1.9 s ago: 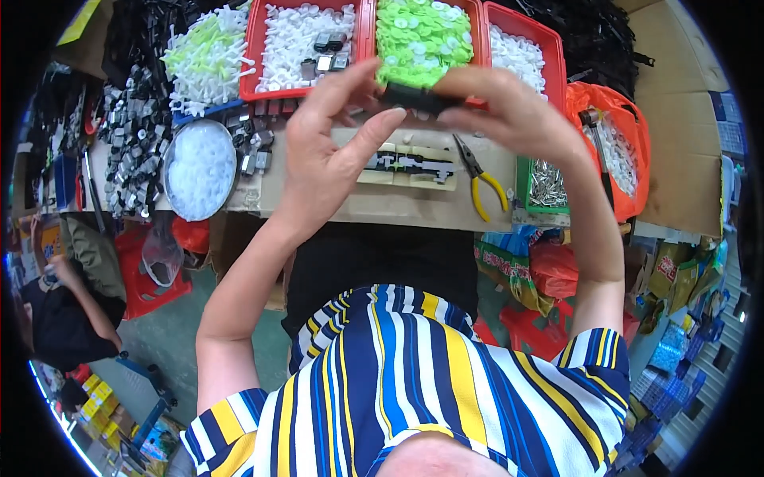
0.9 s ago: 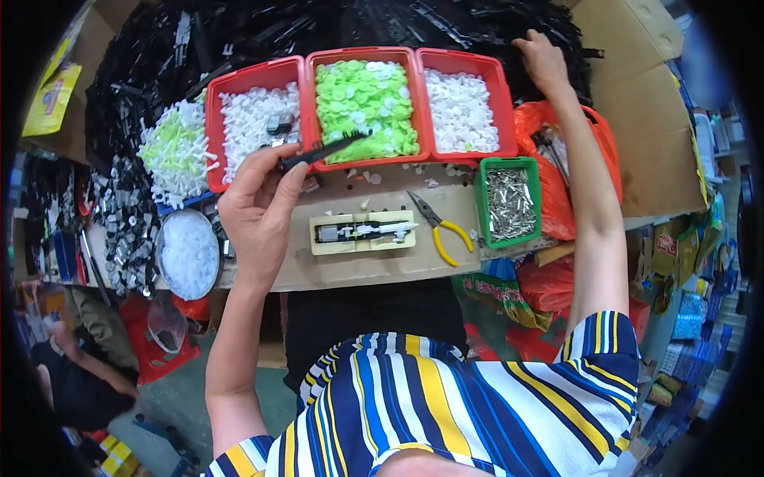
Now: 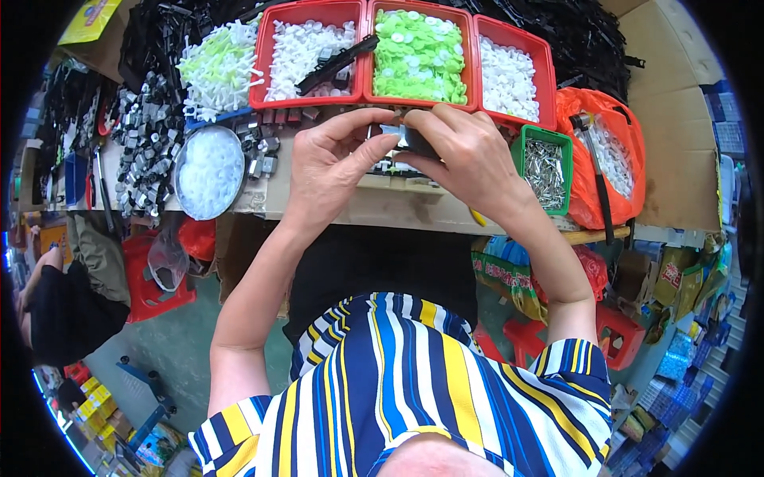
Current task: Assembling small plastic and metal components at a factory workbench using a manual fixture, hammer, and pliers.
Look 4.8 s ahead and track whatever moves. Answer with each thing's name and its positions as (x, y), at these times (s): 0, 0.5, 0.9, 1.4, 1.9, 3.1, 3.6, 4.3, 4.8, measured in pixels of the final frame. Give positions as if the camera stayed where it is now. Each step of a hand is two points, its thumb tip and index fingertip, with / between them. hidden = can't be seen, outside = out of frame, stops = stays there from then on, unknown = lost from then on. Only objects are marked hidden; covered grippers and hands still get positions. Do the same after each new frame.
black plastic casing cover: (406, 140) (391, 166) (394, 166) stops
black-handled hammer: (596, 169) (596, 169) (596, 169) (591, 152) (592, 149) (500, 160) (453, 182) (483, 207) (522, 191)
left hand: (393, 143)/(391, 115) (342, 138)/(338, 117) (367, 165)/(371, 146) (384, 188)/(395, 169) (389, 188)/(397, 169) (400, 203)/(407, 178) (394, 206)/(402, 183) (399, 191)/(406, 172) (401, 194)/(406, 172)
right hand: (410, 153)/(415, 128) (401, 182)/(401, 154) (398, 181)/(399, 155) (564, 130)/(575, 121) (579, 153)/(585, 144) (474, 161)/(481, 115) (433, 172)/(417, 141) (468, 195)/(458, 167) (503, 189)/(505, 159)

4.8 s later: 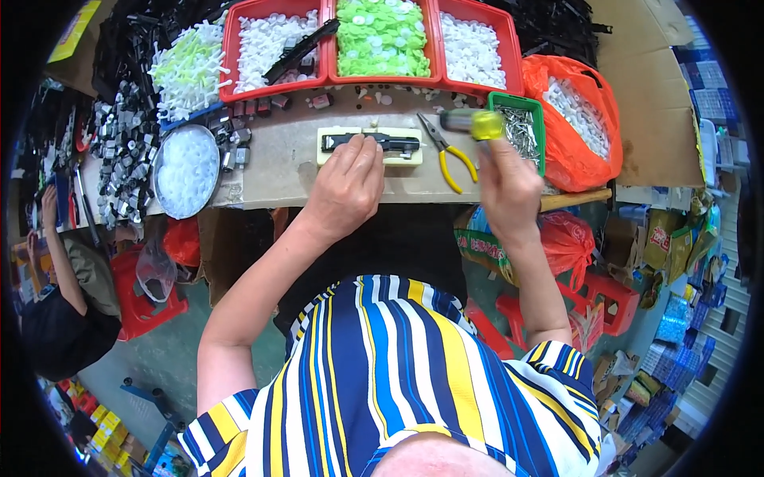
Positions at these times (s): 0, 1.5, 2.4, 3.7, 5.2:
black plastic casing cover: (372, 142) (349, 126) (374, 143) (375, 191) (383, 176)
black casing with white gears: (377, 147) (353, 125) (378, 143) (378, 193) (385, 177)
black-handled hammer: (492, 153) (573, 129) stops
yellow-handled pliers: (446, 151) (438, 152) (472, 142) (439, 187) (433, 178)
left hand: (374, 171)/(376, 149) (361, 138)/(353, 116) (396, 146)/(386, 150) (374, 156)/(381, 219) (402, 173)/(378, 188)
right hand: (474, 155)/(473, 125) (446, 168)/(449, 161) (463, 165)/(450, 154) (442, 195)/(437, 185) (445, 192)/(446, 188)

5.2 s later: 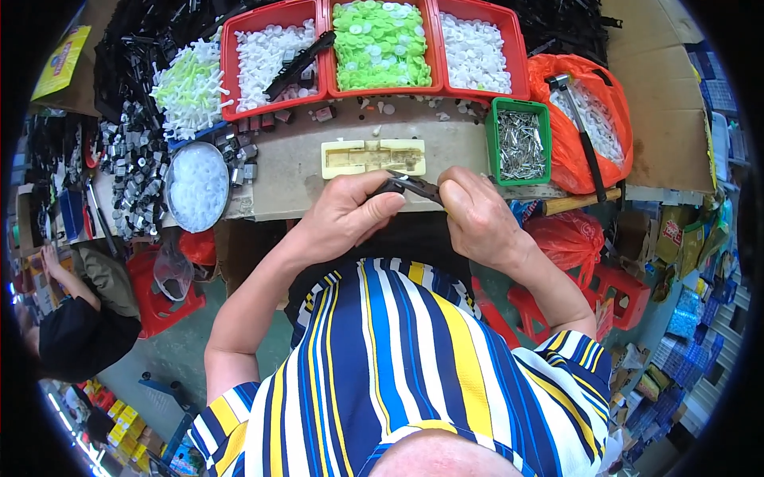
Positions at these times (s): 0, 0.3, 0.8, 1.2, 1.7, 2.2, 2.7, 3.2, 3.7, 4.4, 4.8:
black plastic casing half: (298, 66) (298, 66) (298, 66) (298, 66) (298, 66) (296, 62) (360, 152) (368, 156) stops
black plastic casing cover: (384, 194) (374, 212) (378, 178) (369, 191) hidden hidden hidden hidden hidden hidden hidden
black casing with white gears: (387, 194) (379, 212) (383, 178) (374, 191) hidden hidden hidden hidden hidden hidden hidden
yellow-handled pliers: (434, 193) (436, 193) (436, 178) (426, 194) (439, 142) stops
small silver and black block: hidden hidden hidden hidden hidden hidden hidden hidden hidden (342, 140) (339, 156)
left hand: (403, 193)/(381, 204) (380, 185)/(391, 222) (403, 187)/(381, 189) (391, 203)/(370, 200) (287, 222)/(277, 214) (286, 82)/(284, 75) (343, 178)/(348, 163) (347, 178)/(360, 163) (327, 128)/(328, 107) (333, 149)/(334, 122) (318, 174)/(323, 153)
right hand: (448, 204)/(448, 201) (455, 206)/(448, 196) (456, 202)/(447, 184) (442, 206)/(438, 197) (456, 162)/(453, 146) (452, 174)/(454, 149) (386, 173)/(381, 159) (396, 168)/(391, 161) (398, 165)/(392, 159) (348, 152)/(352, 133) (347, 166)/(345, 148)

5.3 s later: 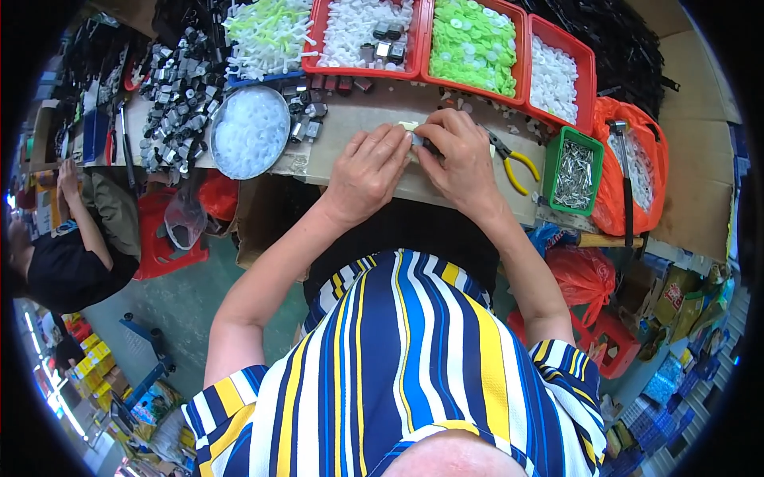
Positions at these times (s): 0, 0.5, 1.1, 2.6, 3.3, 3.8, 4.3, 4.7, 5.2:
small white plastic gear: hidden hidden hidden (458, 146) (453, 147) (435, 148) stops
thin metal pin: hidden hidden hidden (468, 146) (454, 151) (435, 147) (433, 144) hidden hidden
left hand: (402, 159)/(407, 135) (396, 124)/(396, 110) (376, 14)/(377, 8) (441, 133)/(447, 132) (442, 148)/(450, 129) (414, 160)/(413, 135) (417, 170)/(429, 147) (421, 172)/(429, 150) (470, 82)/(473, 76)
right hand: (421, 150)/(423, 136) (528, 149)/(535, 133) (570, 164)/(572, 159) (471, 148)/(476, 142) (456, 157)/(466, 148) (442, 149)/(447, 142) (440, 146)/(446, 140) (467, 147)/(475, 142) (571, 176)/(574, 174)

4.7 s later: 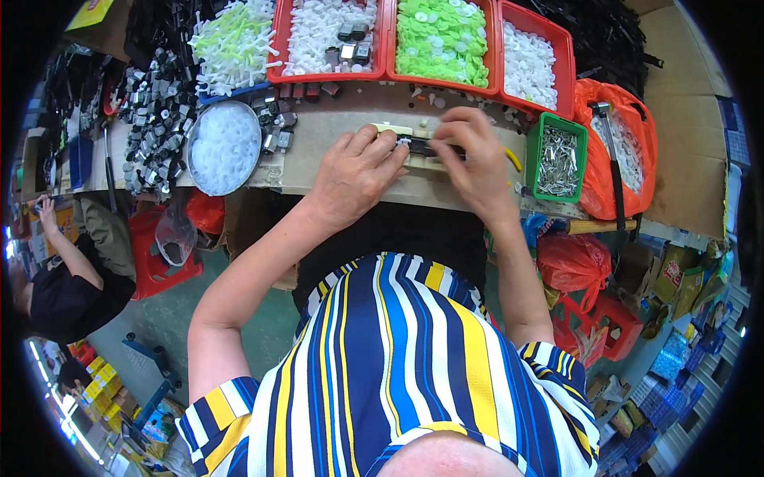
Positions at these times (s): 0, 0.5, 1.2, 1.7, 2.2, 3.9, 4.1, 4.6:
small green plastic gear: hidden hidden hidden hidden hidden (435, 122) (422, 129) (409, 147)
thin metal pin: hidden hidden (552, 152) (524, 119) (514, 113) (445, 117) (428, 123) (411, 147)
left hand: (396, 172)/(402, 149) (438, 75)/(442, 69) (461, 71)/(464, 65) (462, 70)/(461, 64) (470, 65)/(467, 58) (424, 121)/(428, 122) (412, 133)/(415, 133) (396, 169)/(404, 151)
right hand: (441, 143)/(449, 137) (555, 162)/(558, 159) (555, 158)/(558, 156) (533, 131)/(538, 131) (520, 124)/(525, 123) (443, 138)/(453, 129) (432, 141)/(440, 133) (420, 148)/(426, 144)

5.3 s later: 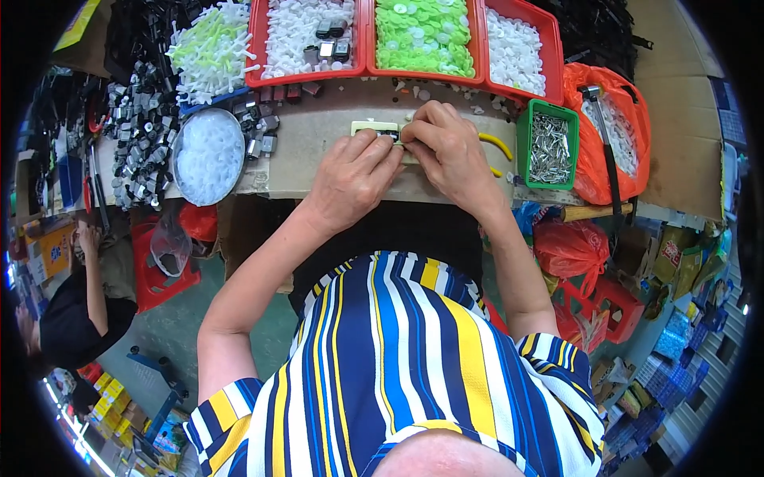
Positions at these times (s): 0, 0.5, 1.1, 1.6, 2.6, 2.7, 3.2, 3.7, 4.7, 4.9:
small white plastic gear: hidden hidden hidden hidden (515, 75) (509, 76) (507, 88) (506, 94) (470, 115) (458, 116)
thin metal pin: hidden hidden hidden hidden (518, 87) (511, 89) (511, 96) (507, 99) (472, 121) (464, 115)
left hand: (394, 169)/(399, 150) (386, 166)/(394, 149) (424, 139)/(426, 124) (516, 59)/(521, 57) (519, 70)/(512, 73) (512, 71)/(506, 74) (509, 79)/(504, 81) (503, 89)/(497, 87) (469, 105)/(468, 92) (463, 129)/(464, 100)
right hand: (412, 144)/(414, 139) (414, 156)/(406, 142) (544, 149)/(551, 144) (544, 144)/(549, 141) (525, 99)/(532, 91) (520, 99)/(526, 91) (515, 109)/(520, 101) (508, 108)/(516, 103) (475, 128)/(481, 119) (466, 132)/(471, 123)

